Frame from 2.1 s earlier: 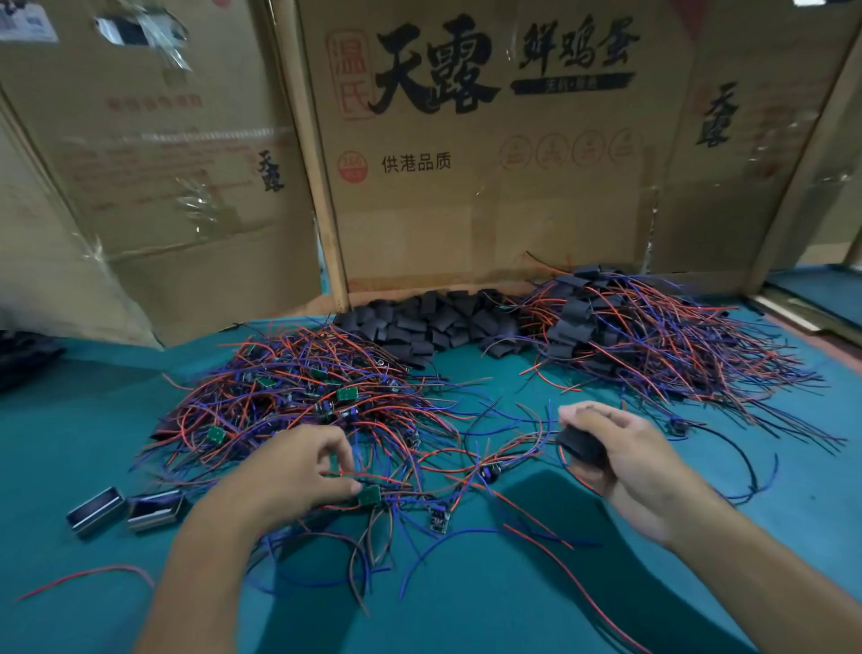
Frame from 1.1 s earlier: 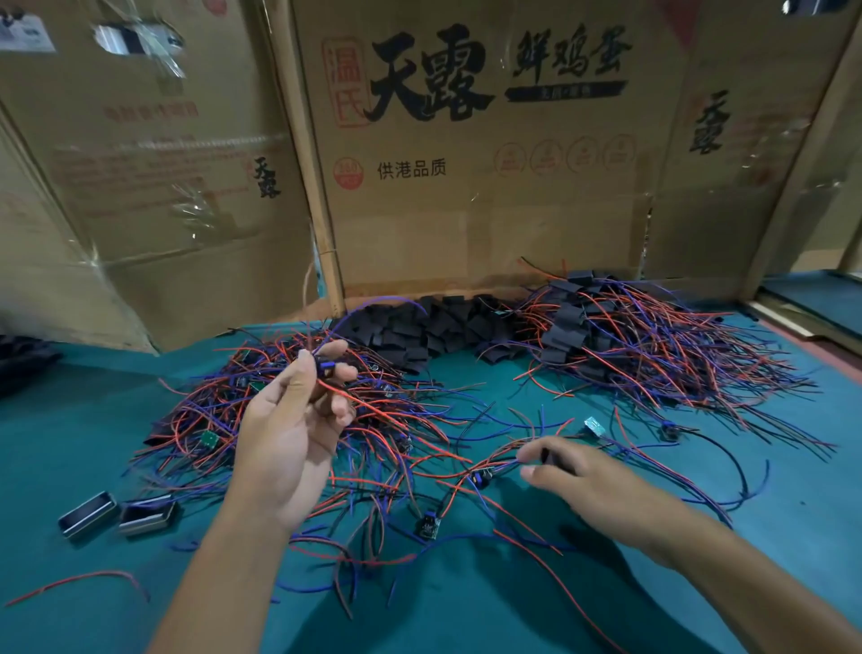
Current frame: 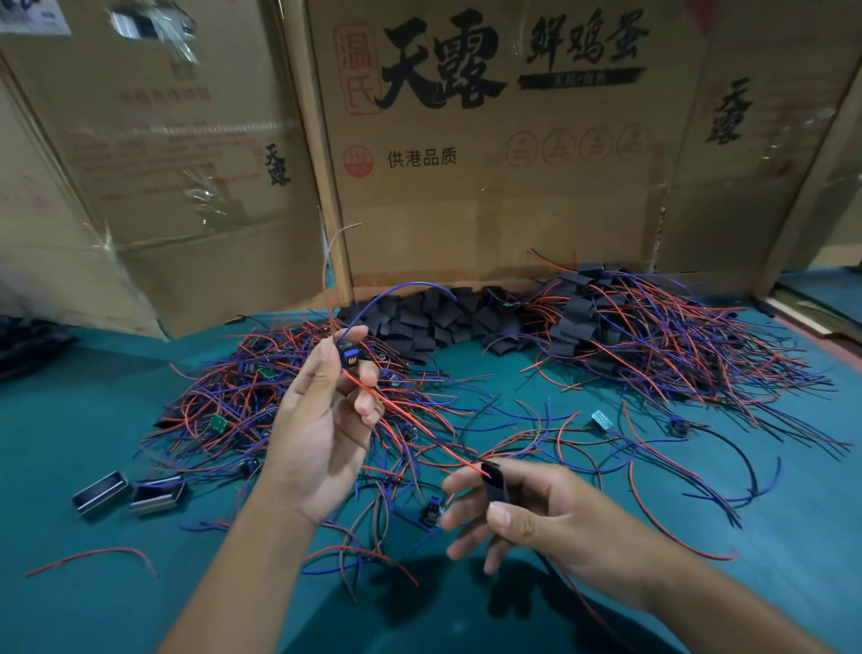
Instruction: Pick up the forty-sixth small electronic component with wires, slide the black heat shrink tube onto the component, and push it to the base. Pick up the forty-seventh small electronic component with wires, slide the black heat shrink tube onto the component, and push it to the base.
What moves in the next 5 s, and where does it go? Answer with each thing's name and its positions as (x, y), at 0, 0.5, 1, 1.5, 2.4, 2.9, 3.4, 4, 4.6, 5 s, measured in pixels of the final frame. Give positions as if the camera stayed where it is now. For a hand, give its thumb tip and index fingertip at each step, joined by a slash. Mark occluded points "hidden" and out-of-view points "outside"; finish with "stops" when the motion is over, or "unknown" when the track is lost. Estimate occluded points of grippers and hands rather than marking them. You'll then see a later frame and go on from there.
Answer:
small circuit board with wires: (349, 355) (368, 363) (430, 390) (503, 440) (509, 453) (560, 350) hidden hidden hidden hidden
black heat shrink tube: (494, 485) (493, 490) (506, 484) (524, 458) (518, 458) (564, 354) (580, 312) (594, 271) stops
black heat shrink tube: hidden hidden hidden hidden hidden hidden hidden hidden (500, 394) (523, 445)
left hand: (334, 345)/(371, 332) (354, 355)/(390, 338) (421, 383)/(436, 387) (502, 455)/(498, 431) (498, 454)/(504, 454) (471, 452)/(469, 459) (450, 440)/(447, 452) (444, 442)/(433, 448) (446, 429)/(442, 438) (489, 462)/(481, 433)
right hand: (479, 499)/(448, 480) (475, 499)/(451, 488) (470, 503)/(485, 480) (488, 470)/(493, 424) (500, 464)/(496, 414) (553, 355)/(559, 351) (574, 258)/(596, 216) (434, 346)/(417, 333) (507, 381)/(497, 381) (532, 429)/(530, 432)

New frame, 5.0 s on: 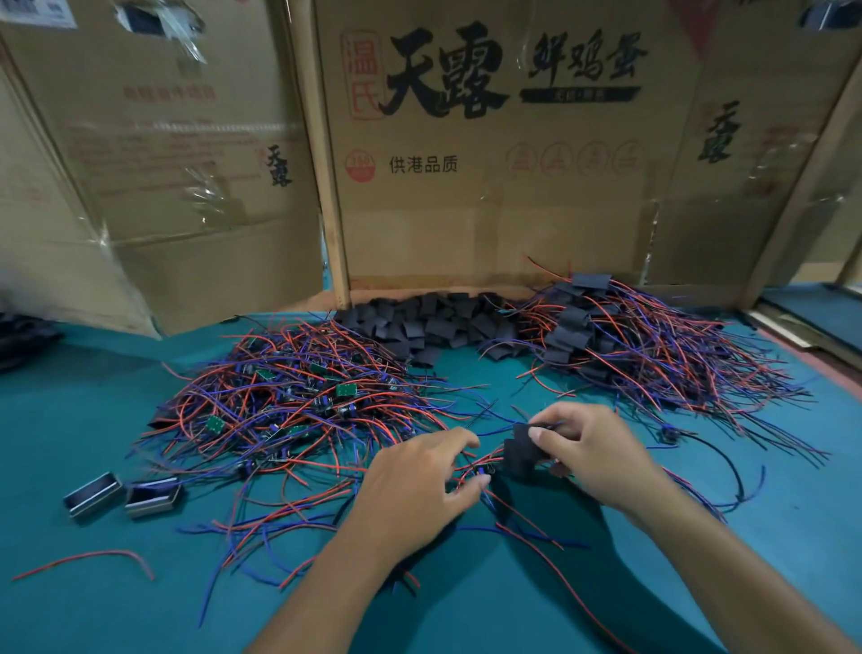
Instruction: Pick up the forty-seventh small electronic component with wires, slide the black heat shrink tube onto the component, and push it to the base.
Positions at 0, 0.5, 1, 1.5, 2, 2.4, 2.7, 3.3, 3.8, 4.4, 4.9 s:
small circuit board with wires: (346, 390) (346, 390) (346, 390) (346, 390) (349, 392) (352, 395) (346, 396) (322, 303) (350, 345) (381, 353) (374, 350)
black heat shrink tube: (523, 450) (495, 451) (490, 439) (514, 415) (508, 424) (505, 430) (505, 430) (519, 422) (505, 439) stops
black heat shrink tube: hidden hidden hidden (525, 475) (527, 474) hidden hidden hidden (538, 456) hidden hidden
left hand: (491, 468)/(483, 439) (519, 483)/(495, 414) (507, 458)/(497, 426) (323, 354)/(329, 359) (357, 391)/(344, 378) (348, 399)/(349, 383) (344, 400)/(331, 389) (316, 307)/(323, 306) (346, 352)/(355, 350) (376, 359)/(380, 358) (370, 357)/(375, 354)
right hand: (531, 435)/(529, 439) (498, 441)/(510, 451) (492, 449)/(496, 428) (515, 418)/(504, 412) (508, 424)/(497, 424) (507, 430)/(499, 427) (506, 427)/(497, 429) (507, 422)/(514, 420) (488, 460)/(499, 440) (479, 464)/(491, 445) (483, 460)/(483, 428)

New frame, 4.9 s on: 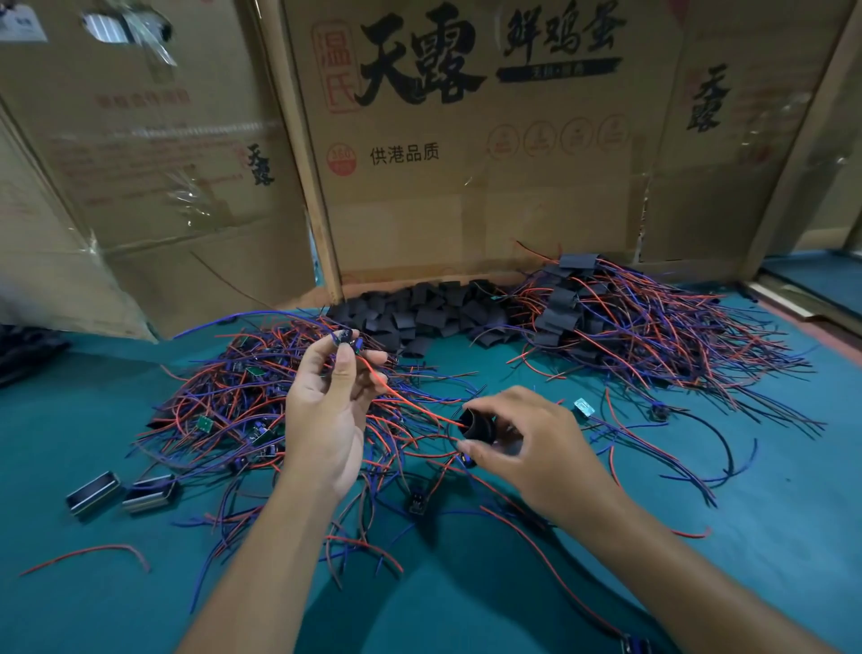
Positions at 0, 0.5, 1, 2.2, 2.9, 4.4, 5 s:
small circuit board with wires: (346, 340) (457, 380) (466, 396) (472, 411) (485, 408) hidden hidden
black heat shrink tube: (478, 425) (495, 410) (498, 412) (496, 416) (502, 421) hidden hidden
left hand: (345, 347)/(349, 344) (459, 397)/(464, 384) (460, 394)/(463, 403) (468, 408)/(461, 407) (458, 403)/(463, 409) (435, 389)/(438, 395) (351, 421)/(337, 406)
right hand: (461, 444)/(461, 412) (473, 424)/(477, 395) (480, 425)/(482, 395) (475, 426)/(476, 396) (490, 419)/(489, 410) (523, 420)/(547, 428) (535, 403)/(535, 412)

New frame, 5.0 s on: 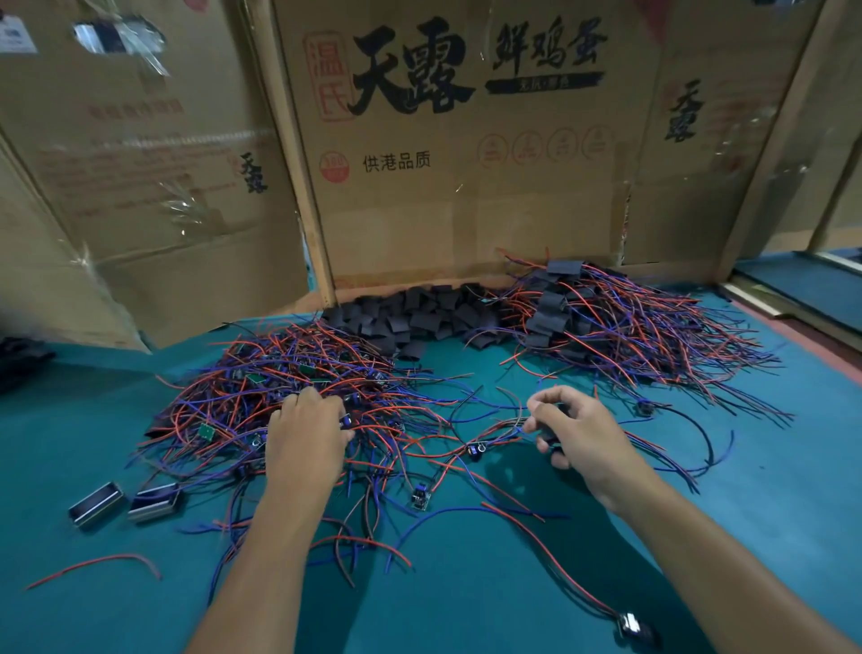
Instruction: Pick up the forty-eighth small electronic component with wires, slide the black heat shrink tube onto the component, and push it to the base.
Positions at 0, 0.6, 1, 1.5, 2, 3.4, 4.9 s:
small circuit board with wires: (345, 421) (359, 433) (365, 423) (343, 316) (370, 371) (373, 380) (441, 397)
black heat shrink tube: (552, 425) (544, 440) (542, 437) (535, 433) (523, 419) (524, 435) (524, 441)
left hand: (352, 425)/(337, 410) (375, 440)/(360, 415) (378, 425)/(372, 439) (358, 318)/(348, 299) (356, 368)/(372, 361) (360, 373)/(387, 365) (444, 395)/(448, 391)
right hand: (531, 403)/(530, 411) (522, 414)/(518, 413) (525, 412)/(513, 413) (529, 414)/(507, 415) (525, 414)/(504, 390) (517, 412)/(475, 423) (506, 449)/(494, 413)

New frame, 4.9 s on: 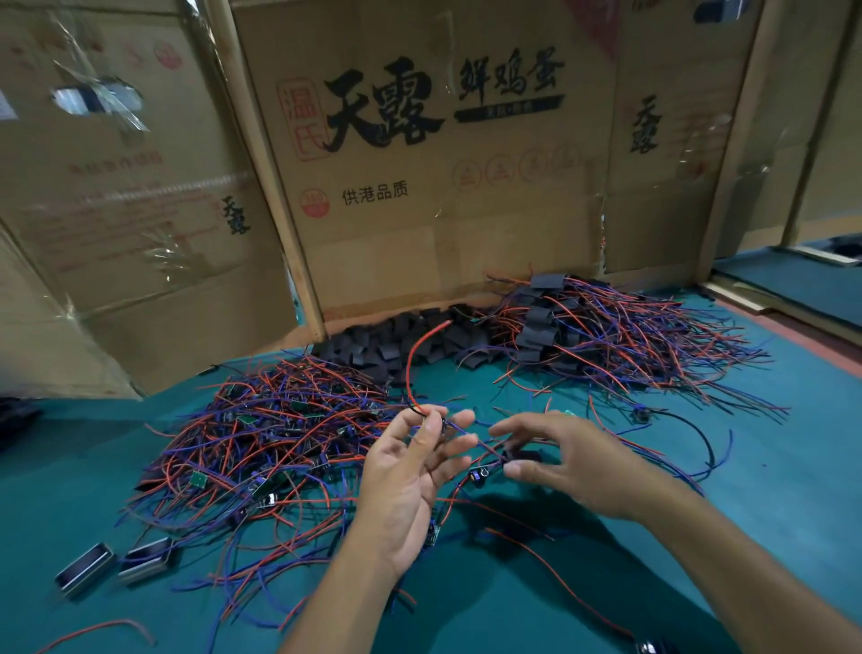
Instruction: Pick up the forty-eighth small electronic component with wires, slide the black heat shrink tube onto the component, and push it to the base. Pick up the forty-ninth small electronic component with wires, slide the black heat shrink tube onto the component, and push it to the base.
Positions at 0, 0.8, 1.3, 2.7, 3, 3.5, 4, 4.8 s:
small circuit board with wires: (434, 422) (481, 441) (486, 442) hidden hidden hidden hidden hidden
black heat shrink tube: (523, 458) (507, 441) (506, 442) (544, 284) stops
black heat shrink tube: hidden hidden hidden hidden hidden (488, 337) (528, 401) (538, 432)
left hand: (436, 419)/(440, 414) (475, 436)/(475, 436) (490, 440)/(480, 439) (511, 471)/(507, 472) (507, 473)/(496, 480) (518, 482)/(512, 482) (517, 479)/(513, 482) (390, 428)/(376, 428)
right hand: (503, 469)/(489, 433) (497, 459)/(492, 425) (492, 463)/(488, 433) (471, 311)/(481, 309) (478, 352)/(479, 338) (471, 346)/(472, 317) (541, 378)/(513, 393) (526, 376)/(529, 435)

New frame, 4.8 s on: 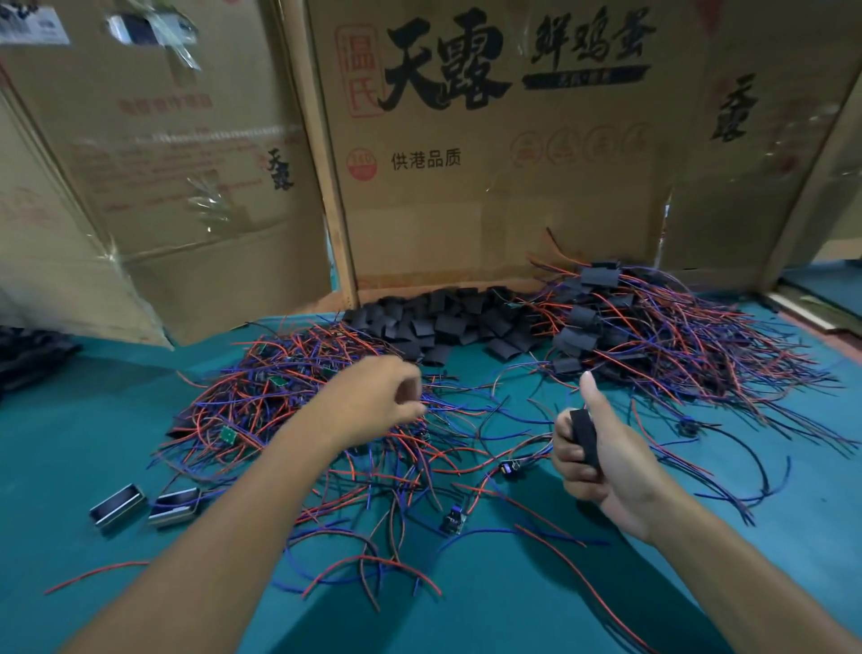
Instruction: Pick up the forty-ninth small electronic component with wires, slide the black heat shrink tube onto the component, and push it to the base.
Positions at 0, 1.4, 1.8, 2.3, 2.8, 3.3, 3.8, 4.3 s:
small circuit board with wires: hidden (417, 331) (417, 372) (386, 359) (415, 365) (456, 387) (497, 434) (491, 440)
black heat shrink tube: (585, 436) (596, 440) (582, 419) (565, 427) (553, 431) (514, 452) (548, 410) (524, 418)
left hand: (424, 409)/(410, 407) (425, 338)/(425, 336) (416, 376)/(420, 372) (387, 356)/(397, 361) (413, 366)/(415, 364) (466, 381)/(461, 396) (505, 439)/(499, 434) (510, 441)/(499, 449)
right hand: (579, 375)/(574, 437) (589, 379)/(566, 411) (557, 419)/(552, 408) (534, 443)/(531, 395) (527, 451)/(522, 396) (491, 475)/(469, 424) (529, 411)/(514, 383) (508, 434)/(496, 394)

